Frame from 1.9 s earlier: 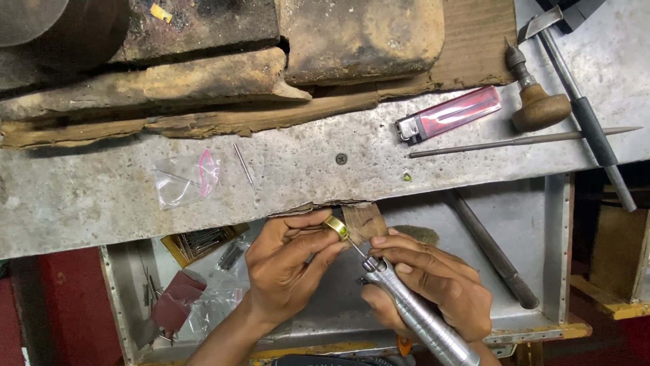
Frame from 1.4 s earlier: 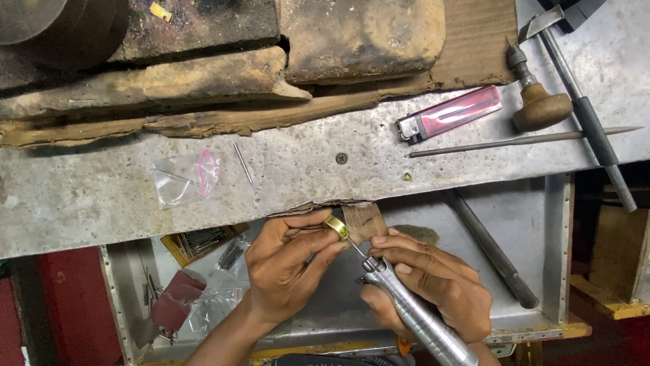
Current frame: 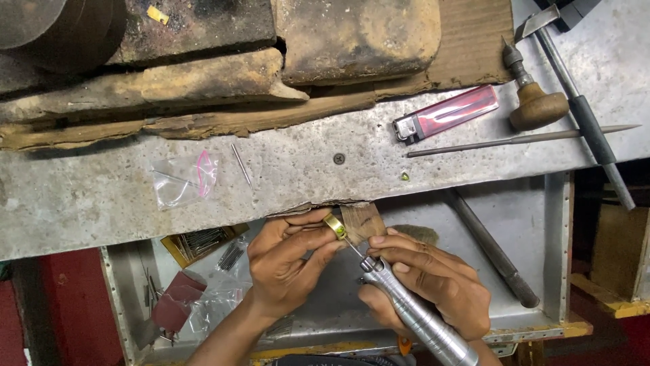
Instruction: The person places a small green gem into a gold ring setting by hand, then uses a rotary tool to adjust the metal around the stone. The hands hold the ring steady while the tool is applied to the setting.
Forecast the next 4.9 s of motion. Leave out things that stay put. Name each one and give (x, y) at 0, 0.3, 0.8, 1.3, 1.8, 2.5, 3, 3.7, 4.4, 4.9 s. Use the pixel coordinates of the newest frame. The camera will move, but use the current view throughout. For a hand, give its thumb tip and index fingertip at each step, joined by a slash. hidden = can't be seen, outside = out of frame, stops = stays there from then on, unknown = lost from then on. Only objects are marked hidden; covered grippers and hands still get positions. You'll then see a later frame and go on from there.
gold ring with green gem: (335, 226) (334, 226) (335, 226) (334, 226) (335, 226) (337, 254) (333, 244) (339, 247) (344, 250) (335, 239)
silver rotary tool handpiece: (417, 314) (417, 314) (416, 312) (416, 313) (417, 313) (453, 317) (453, 326) (456, 318) stops
left hand: (339, 245)/(331, 232) (338, 245)/(330, 232) (337, 245)/(330, 231) (339, 247)/(331, 233) (339, 245)/(331, 233) (349, 259)/(333, 257) (349, 249)/(330, 237) (352, 251)/(338, 233) (356, 245)/(341, 235) (343, 242)/(332, 226)
right hand: (357, 298)/(389, 263) (355, 299)/(390, 266) (354, 297)/(386, 269) (352, 293)/(382, 268) (356, 295)/(389, 266) (410, 297)/(432, 270) (404, 301)/(423, 281) (408, 295)/(427, 277) (416, 291)/(434, 273) (415, 294)/(429, 272)

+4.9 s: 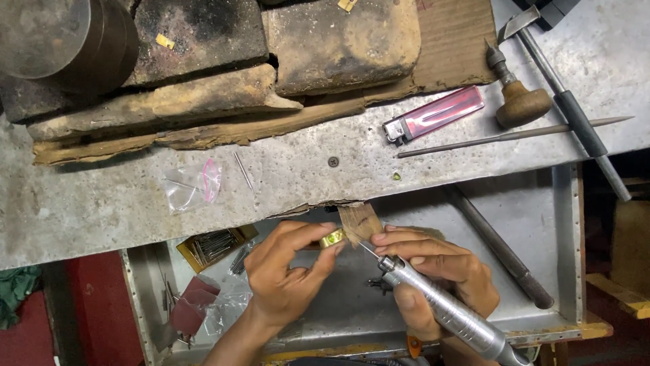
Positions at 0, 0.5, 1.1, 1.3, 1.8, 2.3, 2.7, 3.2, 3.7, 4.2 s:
silver rotary tool handpiece: (447, 306) (449, 303) (449, 304) (445, 306) (427, 310) (411, 306) stops
left hand: (340, 242)/(328, 226) (356, 247)/(333, 236) (352, 246)/(336, 235) (341, 243)/(320, 223) (342, 241)/(313, 217) (343, 244)/(322, 229) stops
right hand: (404, 286)/(418, 266) (406, 282)/(423, 263) (403, 283)/(421, 263) (398, 286)/(416, 263) (382, 298)/(407, 268) (358, 298)/(388, 264) (358, 294)/(384, 259) (357, 294)/(383, 259) (358, 293)/(385, 261) (361, 293)/(379, 258)

